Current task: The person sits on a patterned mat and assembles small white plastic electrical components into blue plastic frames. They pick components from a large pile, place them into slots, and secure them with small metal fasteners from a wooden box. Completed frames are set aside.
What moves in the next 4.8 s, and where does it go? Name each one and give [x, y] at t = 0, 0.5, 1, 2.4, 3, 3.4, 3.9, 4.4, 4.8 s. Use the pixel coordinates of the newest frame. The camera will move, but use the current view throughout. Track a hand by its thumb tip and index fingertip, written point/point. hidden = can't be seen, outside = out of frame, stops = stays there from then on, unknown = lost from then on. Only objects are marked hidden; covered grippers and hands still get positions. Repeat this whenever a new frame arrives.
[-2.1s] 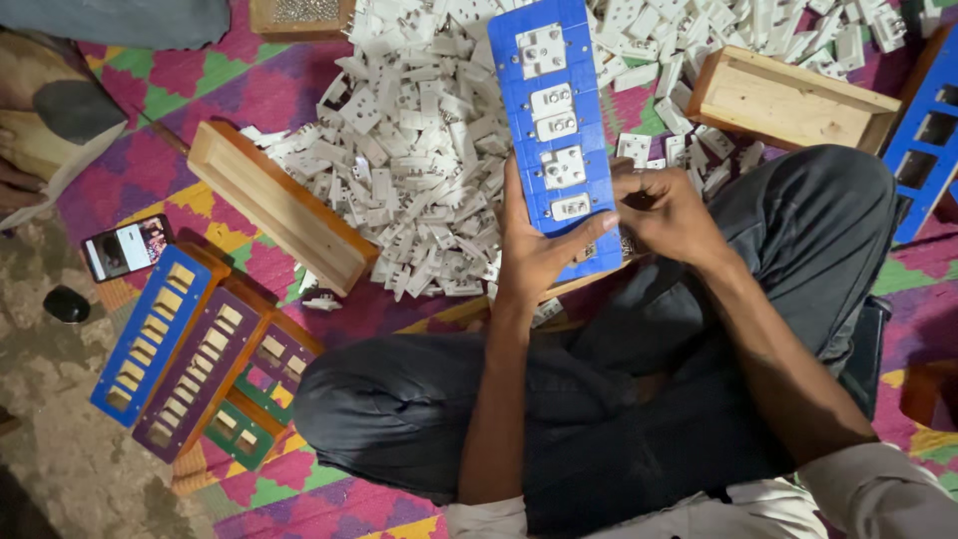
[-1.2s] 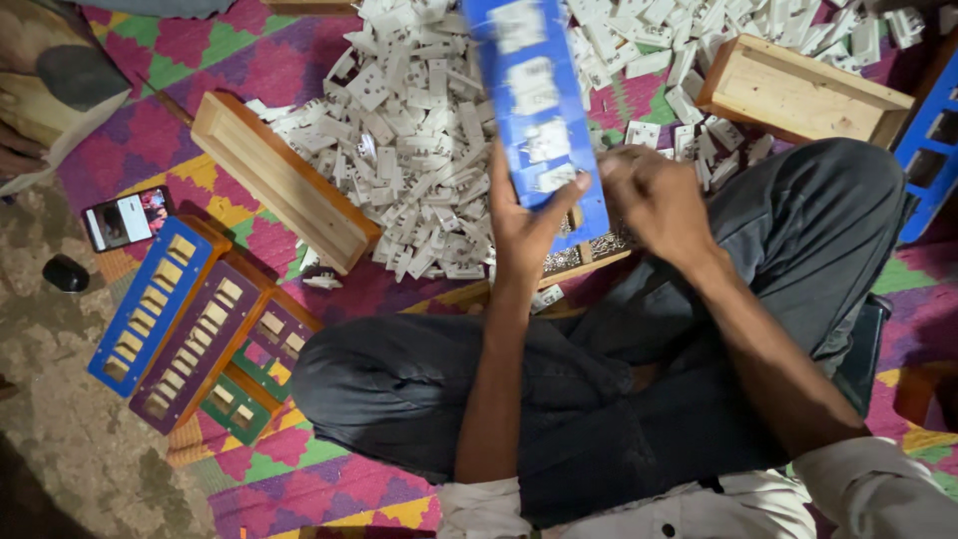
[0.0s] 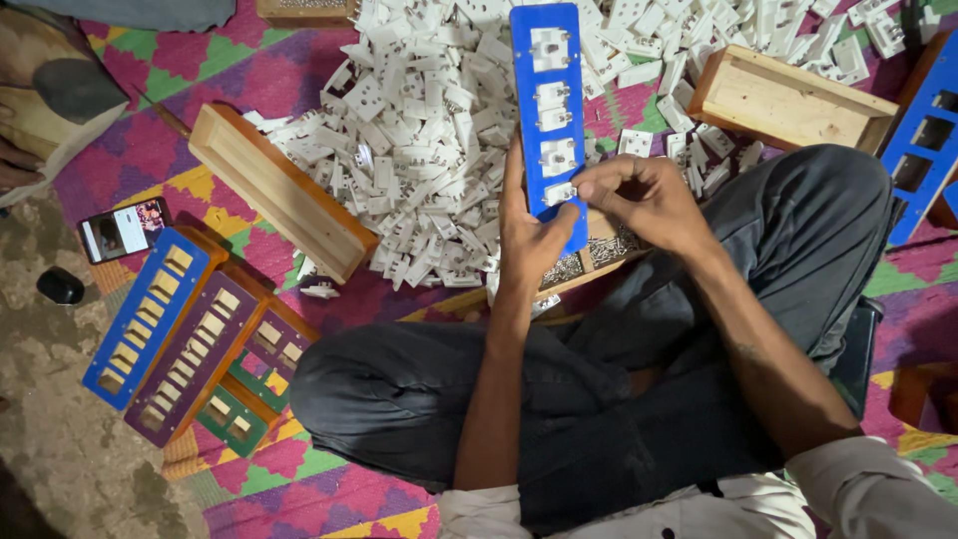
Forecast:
blue switchboard plate with white sockets and switches: [549, 129] [530, 142] [514, 135] [578, 156] [516, 149] [529, 155] [568, 165] [569, 166] [557, 171]
left hand: [571, 200]/[524, 126] [550, 200]/[509, 139] [549, 192]/[489, 139] [602, 202]/[552, 143] [541, 183]/[491, 143] [553, 186]/[502, 142] [579, 199]/[540, 146] [579, 199]/[540, 147] [572, 199]/[542, 154]
right hand: [586, 191]/[579, 185] [570, 214]/[581, 192] [598, 209]/[593, 197] [612, 185]/[607, 160] [584, 272]/[576, 254] [582, 257]/[568, 233] [604, 181]/[598, 174] [598, 176]/[600, 169] [580, 200]/[591, 185]

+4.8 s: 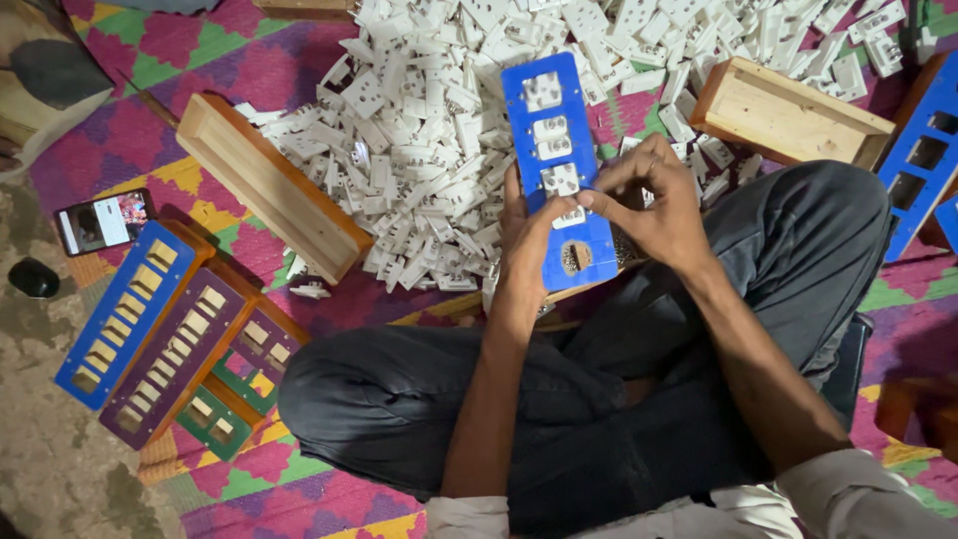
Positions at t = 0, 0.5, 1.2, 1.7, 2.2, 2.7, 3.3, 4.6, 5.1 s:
blue switchboard plate with white sockets and switches: [558, 171] [528, 165] [587, 196] [592, 192] [550, 185] [526, 191] [571, 204] [547, 201] [583, 212]
left hand: [573, 199]/[543, 154] [544, 201]/[505, 150] [612, 208]/[591, 166] [614, 211]/[589, 169] [567, 188]/[538, 155] [539, 175]/[514, 150] [593, 210]/[567, 175] [565, 194]/[535, 163] [602, 224]/[588, 184]
right hand: [582, 201]/[593, 186] [621, 220]/[627, 212] [615, 185]/[604, 173] [621, 184]/[613, 199] [605, 204]/[607, 213] [561, 274]/[556, 255] [600, 192]/[594, 186] [608, 240]/[609, 224] [615, 186]/[623, 139]

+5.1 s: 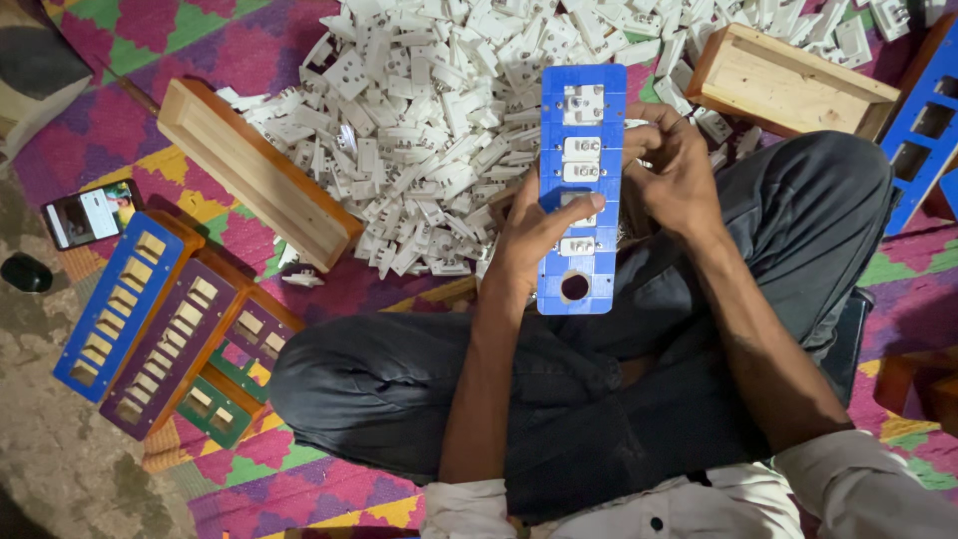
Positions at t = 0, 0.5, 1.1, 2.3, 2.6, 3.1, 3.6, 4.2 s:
blue switchboard plate with white sockets and switches: [579, 189] [589, 184] [588, 185] [514, 181] [539, 185] [560, 194] [552, 194] [556, 203]
left hand: [598, 201]/[584, 159] [611, 208]/[594, 143] [606, 209]/[585, 145] [534, 172]/[509, 140] [563, 188]/[540, 141] [582, 205]/[559, 156] [567, 193]/[565, 168] [572, 202]/[564, 169]
right hand: [612, 160]/[620, 110] [629, 135]/[610, 123] [625, 142]/[614, 148] [564, 268]/[558, 245] [598, 147]/[592, 146] [589, 158]/[587, 144] [581, 174]/[583, 152] [582, 181]/[584, 157]

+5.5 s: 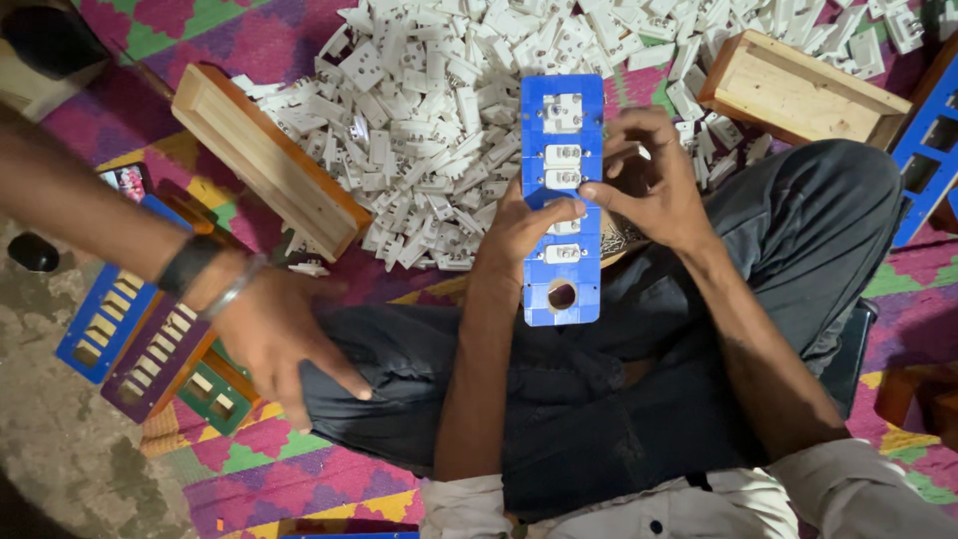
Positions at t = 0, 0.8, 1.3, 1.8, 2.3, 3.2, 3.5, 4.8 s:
blue switchboard plate with white sockets and switches: [561, 199] [584, 214] [595, 213] [586, 228] [585, 244] [642, 273] [612, 242] [611, 254]
left hand: [577, 207]/[569, 165] [598, 214]/[584, 160] [613, 205]/[598, 156] [601, 221]/[590, 183] [604, 241]/[603, 192] [663, 265]/[666, 226] [635, 246]/[616, 196] [629, 256]/[624, 226]
right hand: [586, 193]/[598, 159] [614, 170]/[612, 156] [635, 160]/[636, 131] [605, 188]/[601, 147] [620, 207]/[627, 166] [720, 208]/[718, 196] [654, 210]/[646, 206] [630, 227]/[643, 220]

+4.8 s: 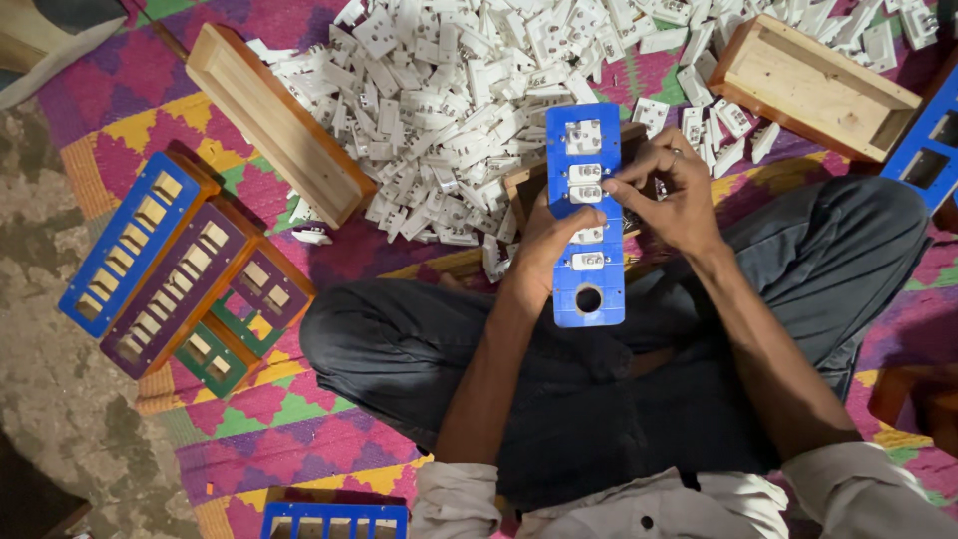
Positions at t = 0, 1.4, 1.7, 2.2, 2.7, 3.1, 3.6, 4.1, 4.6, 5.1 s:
blue switchboard plate with white sockets and switches: [585, 214] [551, 217] [584, 224] [579, 229] [522, 211] [547, 222] [584, 235] [593, 227] [543, 216] [514, 226]
left hand: [602, 216]/[600, 185] [572, 203]/[553, 172] [606, 215]/[591, 181] [597, 218]/[592, 191] [527, 199]/[525, 177] [560, 205]/[552, 184] [602, 229]/[586, 182] [608, 229]/[597, 183] [561, 208]/[543, 180] [520, 203]/[497, 180]
right hand: [605, 185]/[618, 178] [633, 160]/[622, 157] [609, 188]/[604, 191] [608, 198]/[599, 190] [692, 153]/[724, 126] [612, 230]/[609, 209] [618, 199]/[604, 183] [637, 169]/[611, 190] [599, 194]/[593, 197] [564, 236]/[565, 224]

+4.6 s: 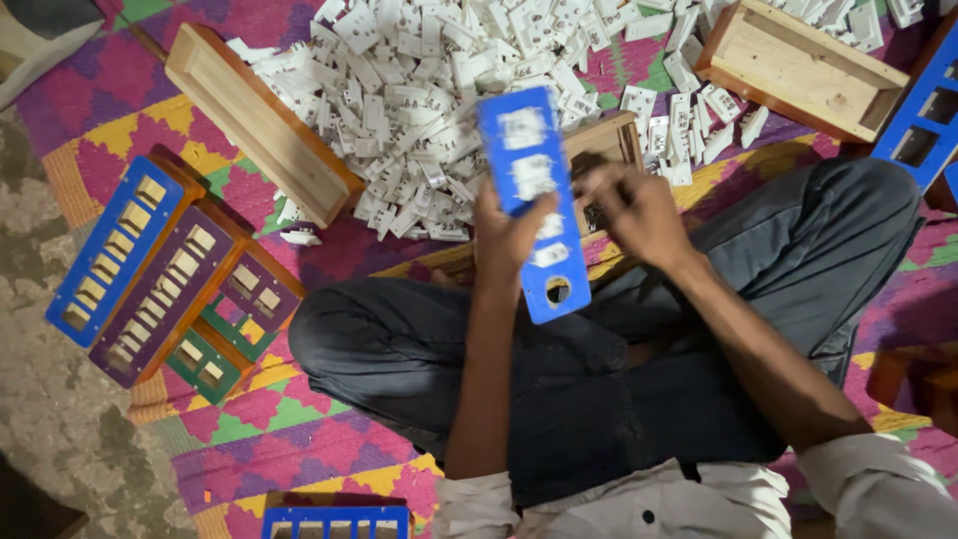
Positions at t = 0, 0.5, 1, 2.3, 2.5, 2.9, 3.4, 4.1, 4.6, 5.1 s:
blue switchboard plate with white sockets and switches: [534, 205] [506, 216] [558, 224] [534, 215] [542, 222] [573, 234] [578, 230] [514, 211] [569, 228] [570, 228]
left hand: [552, 197]/[534, 168] [511, 193]/[487, 169] [572, 210]/[555, 177] [553, 201]/[527, 169] [560, 206]/[530, 172] [593, 229]/[577, 175] [595, 233]/[576, 164] [523, 195]/[483, 154] [583, 222]/[549, 157] [588, 226]/[555, 159]
right hand: [590, 182]/[584, 185] [556, 225]/[557, 213] [583, 187]/[580, 189] [597, 201]/[595, 191] [596, 225]/[592, 206] [609, 165]/[598, 164] [629, 151]/[609, 169] [569, 244]/[556, 224] [604, 165]/[598, 156] [608, 163]/[604, 158]

